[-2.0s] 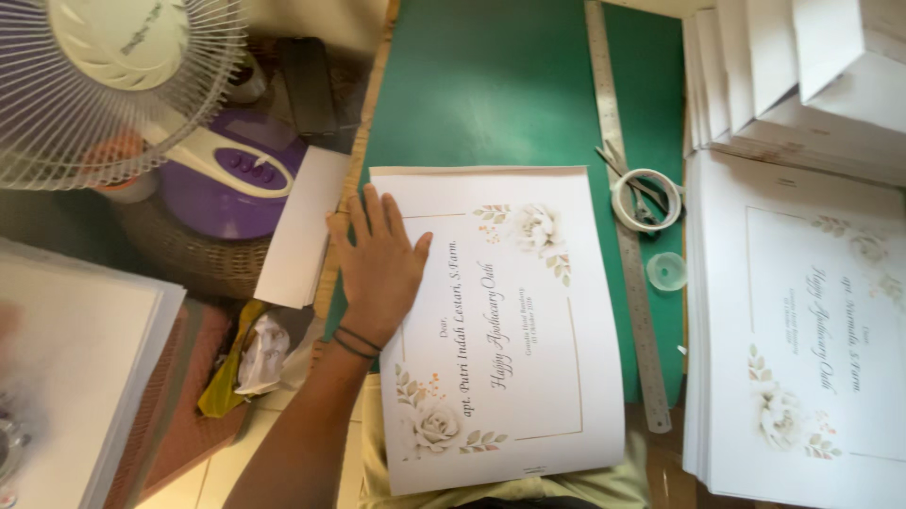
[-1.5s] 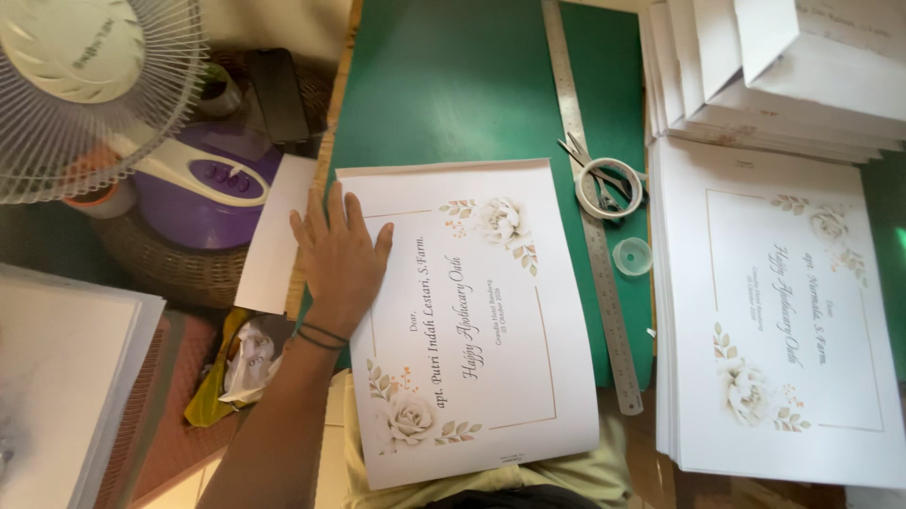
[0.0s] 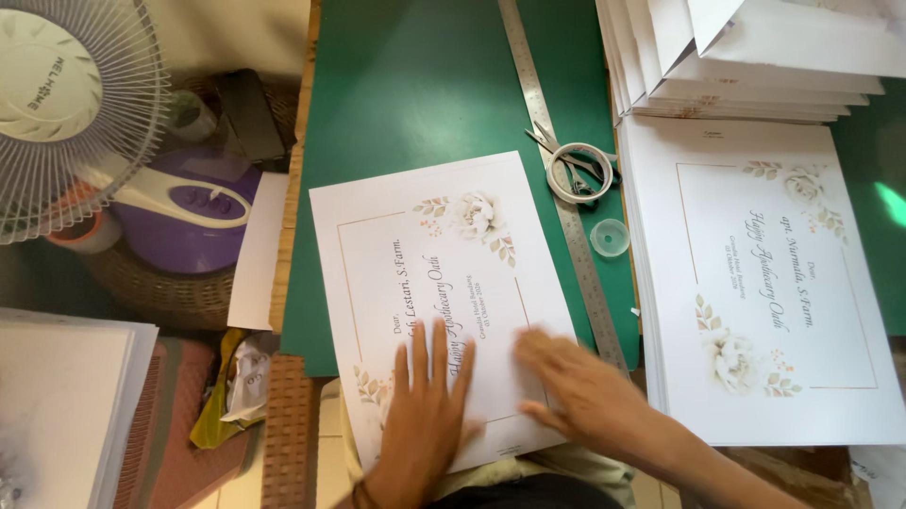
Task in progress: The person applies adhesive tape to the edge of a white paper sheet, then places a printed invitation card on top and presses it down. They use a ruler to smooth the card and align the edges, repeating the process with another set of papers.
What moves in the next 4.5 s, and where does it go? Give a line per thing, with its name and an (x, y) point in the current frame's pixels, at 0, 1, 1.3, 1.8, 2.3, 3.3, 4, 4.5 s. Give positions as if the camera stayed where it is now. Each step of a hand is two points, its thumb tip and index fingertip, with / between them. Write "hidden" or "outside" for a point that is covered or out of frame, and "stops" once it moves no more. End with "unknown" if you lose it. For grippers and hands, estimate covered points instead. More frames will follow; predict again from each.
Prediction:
white floral printed invitation sheet: (447, 314) (420, 234) (426, 222) (426, 222) (426, 222) (426, 222) (432, 224) (423, 218)
long steel ruler: (556, 177) (429, 217) (437, 202) (435, 197) (437, 198) (440, 196) (449, 202) (450, 209)
left hand: (478, 423)/(468, 342) (420, 157)/(383, 112) (422, 150)/(391, 107) (419, 149)/(390, 104) (420, 149)/(391, 104) (421, 142)/(395, 101) (458, 256)/(432, 161) (464, 258)/(429, 160)
right hand: (525, 408)/(523, 343) (473, 378)/(487, 342) (479, 374)/(487, 331) (477, 373)/(484, 330) (480, 374)/(485, 331) (482, 374)/(492, 314) (549, 365)/(571, 303) (583, 221)/(516, 249)

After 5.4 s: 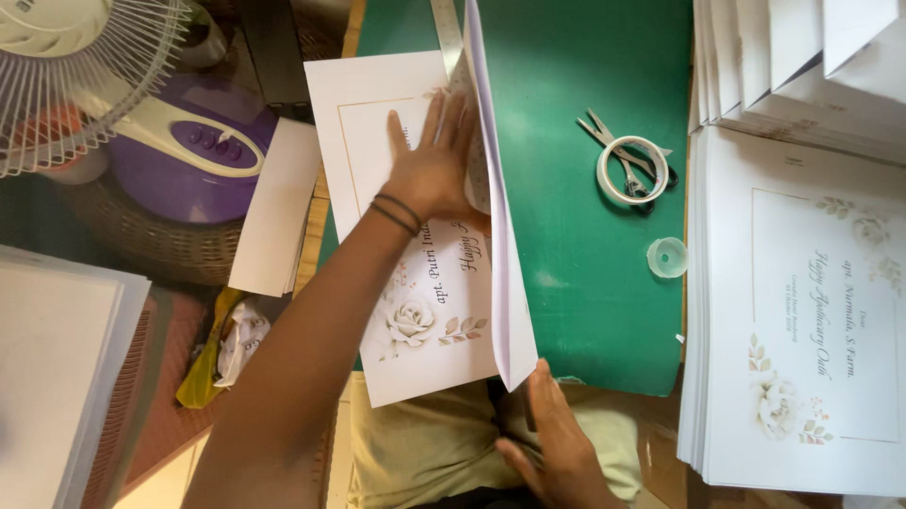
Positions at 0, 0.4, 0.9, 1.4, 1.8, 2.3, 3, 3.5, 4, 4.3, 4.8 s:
white floral printed invitation sheet: (442, 226) (467, 220) (463, 217) (416, 221) (422, 215) (417, 211) (403, 227) (436, 250) (512, 317) (421, 302) (428, 243)
long steel ruler: (480, 177) (487, 191) (482, 188) (477, 184) (469, 207) (473, 206) (494, 216) (547, 200) (561, 234) (525, 202) (492, 198)
round translucent plastic cap: (667, 257) (667, 257) (667, 257) (668, 249) (540, 298) (458, 12) (612, 305) (593, 233) stops
left hand: (488, 235)/(468, 110) (466, 188)/(429, 126) (458, 187)/(420, 126) (501, 287)/(489, 182) (501, 301)/(483, 195) (501, 305)/(464, 185) (512, 309)/(489, 195) (523, 365)/(534, 328) (393, 108)/(369, 75) (401, 172)/(360, 123) (419, 105)/(372, 64)
right hand: (504, 440)/(536, 370) (548, 440)/(540, 370) (552, 378)/(551, 340) (632, 261)/(646, 226) (544, 340)/(519, 316) (448, 27)/(450, 16) (584, 374)/(588, 337) (601, 393)/(585, 354) (557, 407)/(557, 334) (597, 398)/(594, 333) (539, 412)/(531, 346)

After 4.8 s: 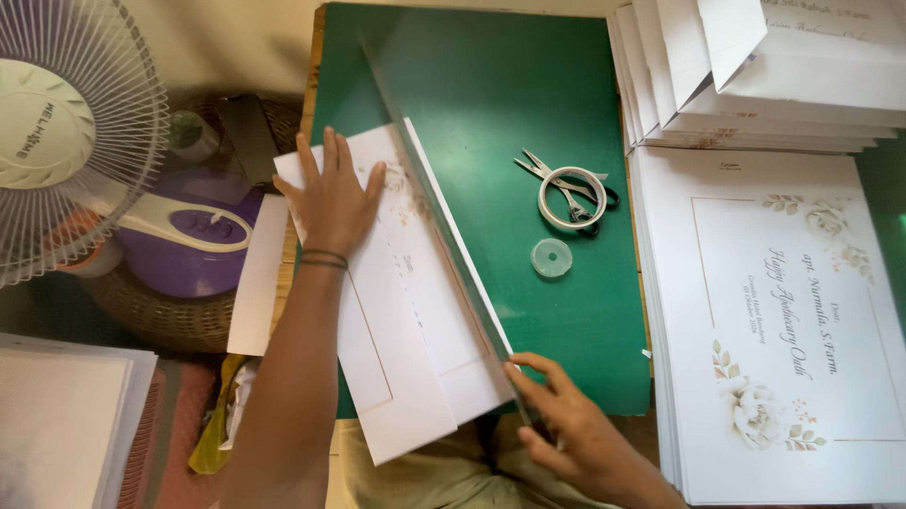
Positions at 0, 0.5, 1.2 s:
white floral printed invitation sheet: (396, 290) (395, 276) (390, 271)
long steel ruler: (450, 240) (440, 257) (435, 246)
left hand: (380, 166)/(337, 138) (418, 172)/(386, 126) (416, 174)/(388, 126)
right hand: (524, 438)/(509, 373) (480, 421)/(489, 374) (483, 428)/(493, 360)

